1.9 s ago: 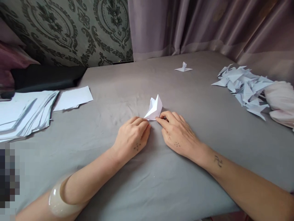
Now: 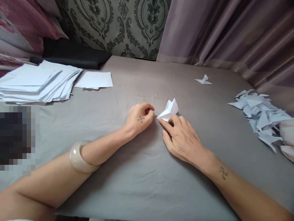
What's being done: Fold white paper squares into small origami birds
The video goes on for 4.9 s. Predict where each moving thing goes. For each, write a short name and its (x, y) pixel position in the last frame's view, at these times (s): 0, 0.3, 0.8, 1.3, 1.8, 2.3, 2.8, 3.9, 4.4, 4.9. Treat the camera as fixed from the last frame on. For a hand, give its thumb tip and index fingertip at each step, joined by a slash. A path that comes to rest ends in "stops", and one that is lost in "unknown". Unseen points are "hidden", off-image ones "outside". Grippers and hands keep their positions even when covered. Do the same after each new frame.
white paper origami piece: (169, 110) (170, 110) (172, 111) (171, 113) (174, 116) (177, 111) (178, 112) (179, 111) (176, 114) (177, 115)
left hand: (151, 112)/(155, 113) (157, 119)/(164, 119) (156, 117)/(162, 117) (153, 115)/(160, 114) (169, 112)/(169, 108) (175, 118)/(173, 110) (174, 114)/(172, 114) (170, 111)/(166, 112) (171, 112)/(165, 104) (170, 115)/(169, 112)
right hand: (166, 131)/(160, 120) (167, 131)/(161, 122) (177, 130)/(169, 127) (182, 122)/(175, 111) (187, 115)/(179, 115) (188, 113)/(184, 114) (186, 115)/(182, 111) (188, 116)/(186, 117) (186, 118)/(182, 115) (185, 119)/(183, 113)

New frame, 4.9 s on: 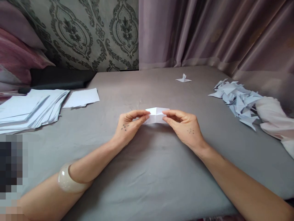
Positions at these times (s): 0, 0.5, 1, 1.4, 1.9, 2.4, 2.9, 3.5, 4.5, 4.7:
white paper origami piece: (156, 115) (156, 117) (156, 118) (156, 120) (156, 121) (156, 122) (157, 126) stops
left hand: (150, 116)/(150, 114) (152, 117)/(152, 115) (153, 118)/(153, 117) (155, 119)/(154, 116) (156, 120)/(155, 120) (155, 122)/(156, 122) (156, 125)/(157, 126) (156, 126)/(156, 128) (157, 127)/(158, 127) (157, 128)/(159, 127)
right hand: (164, 118)/(162, 112) (163, 117)/(161, 114) (161, 118)/(160, 117) (159, 118)/(158, 117) (158, 119)/(158, 119) (161, 122)/(158, 122) (163, 125)/(160, 126) (162, 127)/(160, 129) stops

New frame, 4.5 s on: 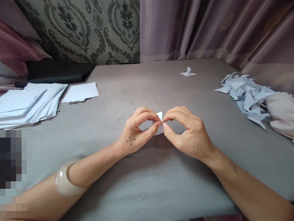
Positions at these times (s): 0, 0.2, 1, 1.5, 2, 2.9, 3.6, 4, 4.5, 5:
white paper origami piece: (159, 123) (159, 125) (157, 127) (160, 127) (161, 122) (162, 125) (160, 120) (159, 122) (163, 114) (160, 111)
left hand: (160, 124)/(161, 124) (160, 125)/(162, 124) (157, 126)/(158, 128) (159, 124)/(161, 126) (157, 119)/(157, 120) (160, 121)/(160, 119) (158, 115)/(156, 117) (158, 118)/(153, 113) (163, 118)/(159, 118) (160, 118)/(157, 117)
right hand: (167, 124)/(164, 125) (168, 124)/(164, 126) (167, 128)/(164, 129) (169, 126)/(166, 127) (167, 125)/(166, 122) (165, 121)/(166, 124) (163, 115)/(163, 116) (162, 117)/(167, 111) (179, 108)/(181, 99) (160, 117)/(162, 116)

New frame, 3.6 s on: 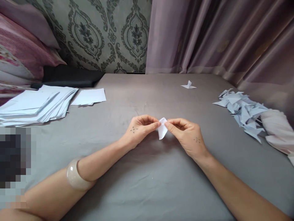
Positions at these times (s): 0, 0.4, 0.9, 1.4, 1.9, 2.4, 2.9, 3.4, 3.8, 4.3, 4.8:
white paper origami piece: (163, 128) (162, 129) (166, 122) (163, 119) (164, 120) (164, 118) (162, 117) (162, 118) (163, 120) (162, 121) (164, 123)
right hand: (166, 123)/(166, 124) (165, 124)/(170, 120) (181, 118)/(183, 110) (163, 125)/(165, 124) (165, 126)/(166, 128) (169, 125)/(168, 124) (167, 126)/(165, 124) (166, 125)/(164, 123) (165, 126)/(164, 124) (165, 126)/(163, 126) (167, 127)/(165, 126)

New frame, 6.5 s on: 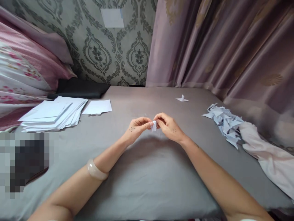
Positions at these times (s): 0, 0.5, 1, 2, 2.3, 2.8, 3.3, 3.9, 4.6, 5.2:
white paper origami piece: (154, 125) (152, 117) (151, 114) (151, 114) (150, 115) (150, 115) (151, 116) (150, 121) (147, 121) (150, 119)
left hand: (154, 124)/(153, 125) (153, 115)/(152, 117) (150, 117)/(150, 117) (151, 116)/(150, 117) (151, 116)/(150, 117) (152, 116)/(151, 116) (151, 117)/(151, 117) (151, 117)/(149, 113) (148, 115)/(147, 117) (152, 120)/(150, 123)
right hand: (156, 120)/(154, 121) (160, 106)/(159, 109) (152, 118)/(151, 117) (153, 117)/(153, 118) (152, 118)/(152, 118) (152, 119)/(151, 117) (153, 118)/(151, 118) (152, 118)/(154, 114) (147, 121)/(147, 122) (150, 120)/(152, 121)

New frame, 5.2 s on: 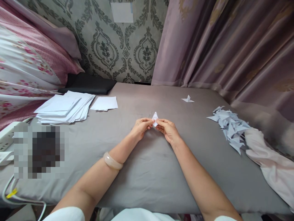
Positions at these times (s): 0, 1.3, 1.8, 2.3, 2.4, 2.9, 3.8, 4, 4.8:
white paper origami piece: (155, 119) (156, 119) (154, 120) (154, 126) stops
left hand: (157, 121)/(154, 122) (155, 120)/(153, 124) (149, 117)/(150, 115) (148, 125)/(154, 123) (149, 125)/(154, 123) (152, 125)/(154, 125) (152, 122)/(152, 124) (152, 123)/(152, 124) (152, 123)/(154, 125)
right hand: (156, 120)/(157, 121) (156, 120)/(156, 122) (158, 121)/(154, 121) (157, 129)/(154, 124) (157, 129)/(154, 124) (158, 126)/(155, 126) (159, 123)/(159, 126) stops

